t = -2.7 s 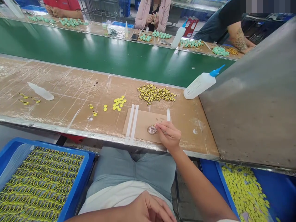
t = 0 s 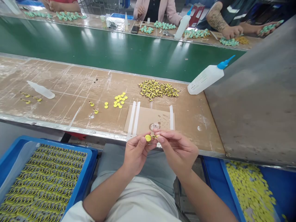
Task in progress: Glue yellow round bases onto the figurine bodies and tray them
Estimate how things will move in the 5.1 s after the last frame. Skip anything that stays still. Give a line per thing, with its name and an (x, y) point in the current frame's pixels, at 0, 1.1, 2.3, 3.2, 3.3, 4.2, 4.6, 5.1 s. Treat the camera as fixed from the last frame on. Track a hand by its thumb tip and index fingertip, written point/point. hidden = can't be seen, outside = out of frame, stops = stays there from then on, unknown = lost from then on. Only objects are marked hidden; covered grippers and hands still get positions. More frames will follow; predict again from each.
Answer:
yellow round base: (148, 138) (148, 139) (148, 142) hidden hidden (145, 141) (142, 143) (145, 141)
yellow and black figurine body: (154, 136) (151, 138) (150, 139) hidden hidden (148, 145) (145, 147) (147, 143)
left hand: (145, 137)/(149, 133) (146, 137)/(150, 134) (146, 138)/(150, 140) (147, 140)/(149, 135) (148, 140)/(148, 135) (146, 146)/(141, 138) (141, 147)/(132, 134) (144, 145)/(141, 137)
right hand: (160, 137)/(162, 136) (155, 140)/(157, 139) (151, 138)/(152, 137) (151, 140)/(149, 142) (151, 142)/(149, 144) (154, 153)/(149, 154) (153, 154)/(147, 154) (151, 146)/(152, 147)

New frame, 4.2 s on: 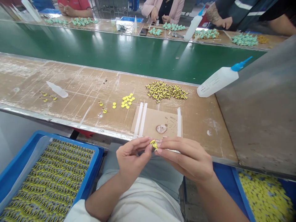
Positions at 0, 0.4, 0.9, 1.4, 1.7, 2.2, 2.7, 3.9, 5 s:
yellow round base: (153, 142) (150, 144) (153, 142) (156, 153) (157, 156) (157, 159) (159, 160) (155, 164) (154, 157)
yellow and black figurine body: (155, 146) (153, 148) (155, 144) (156, 148) (156, 151) (156, 155) (158, 156) (157, 161) (157, 155)
left hand: (153, 147)/(149, 139) (149, 148)/(140, 135) (151, 146)/(148, 138) (153, 154)/(150, 141) (150, 156)/(149, 140) (152, 159)/(149, 138) (154, 160)/(149, 137) (156, 165)/(139, 149) (158, 165)/(143, 146)
right hand: (162, 154)/(156, 155) (161, 155)/(155, 155) (159, 147)/(160, 148) (157, 155)/(161, 147) (153, 154)/(158, 148) (152, 155)/(156, 149) (155, 157)/(157, 149) (159, 163)/(159, 161) (160, 158)/(160, 156)

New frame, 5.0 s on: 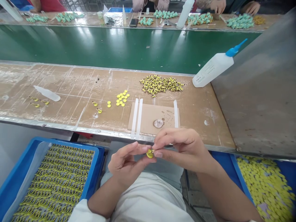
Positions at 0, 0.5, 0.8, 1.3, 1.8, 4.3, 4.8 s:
yellow round base: (150, 154) (149, 146) (150, 144) (148, 143) (149, 146) hidden (41, 108)
yellow and black figurine body: (152, 152) (150, 141) (150, 139) (149, 139) (149, 142) hidden (40, 107)
left hand: (155, 161)/(137, 144) (152, 150)/(141, 135) (149, 144)/(148, 135) (151, 148)/(140, 133) (151, 151)/(137, 136) (30, 106)/(23, 102) unknown
right hand: (155, 155)/(154, 152) (150, 142)/(151, 139) (148, 139)/(149, 135) (149, 138)/(151, 138) (151, 141)/(150, 142) unknown

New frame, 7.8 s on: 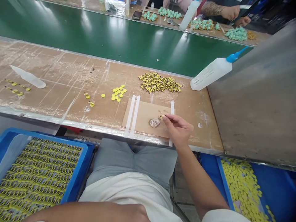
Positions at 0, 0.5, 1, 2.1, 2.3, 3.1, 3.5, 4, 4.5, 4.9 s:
yellow round base: hidden hidden hidden (133, 139) (133, 139) (147, 130) (148, 136) stops
yellow and black figurine body: (161, 117) (157, 119) (157, 119) (155, 120) (155, 120) (171, 122) (158, 134) (155, 135) (159, 134) (160, 133)
right hand: (164, 117)/(166, 115) (160, 120)/(160, 119) (159, 120)/(159, 119) (158, 121)/(156, 119) (158, 121)/(156, 119) (176, 119)/(175, 115) (161, 136)/(163, 132) (158, 136)/(159, 133) (164, 131)/(163, 128) (164, 130)/(162, 127)

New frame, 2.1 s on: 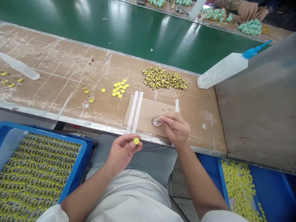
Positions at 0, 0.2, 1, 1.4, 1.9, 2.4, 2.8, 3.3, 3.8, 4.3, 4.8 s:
yellow round base: (136, 141) (136, 141) (151, 133) (153, 139) stops
yellow and black figurine body: (159, 120) (159, 120) (179, 124) (165, 139) (162, 139) (167, 138) (167, 137) (163, 140) (160, 141) (159, 142) (157, 141)
left hand: (135, 142)/(135, 137) (134, 142)/(135, 137) (151, 136)/(149, 128) (153, 141)/(152, 133) (153, 142)/(153, 133) (153, 142)/(153, 134) (153, 142)/(153, 134) (153, 144)/(152, 135) stops
right hand: (162, 121)/(160, 119) (162, 121)/(160, 119) (185, 122)/(184, 116) (169, 140)/(172, 136) (165, 140)/(167, 138) (172, 135)/(171, 131) (173, 133)/(170, 130) (168, 141)/(171, 139) (165, 142)/(167, 141) (162, 143)/(164, 142) (162, 143)/(165, 143)

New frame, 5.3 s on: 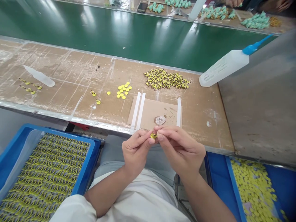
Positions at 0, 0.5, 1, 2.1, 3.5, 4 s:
yellow round base: (153, 136) (153, 145) (155, 159) (158, 168) (155, 164) (151, 161)
yellow and black figurine body: (156, 136) (153, 141) (155, 153) (156, 162) (154, 154) (152, 152)
left hand: (153, 141)/(151, 133) (154, 148)/(148, 142) (161, 170)/(150, 150) (150, 172)/(129, 143) (160, 174)/(135, 139) (155, 172)/(127, 127)
right hand: (159, 136)/(159, 135) (156, 141)/(157, 134) (156, 153)/(158, 149) (156, 163)/(154, 157) (152, 158)/(153, 146) (156, 164)/(160, 161)

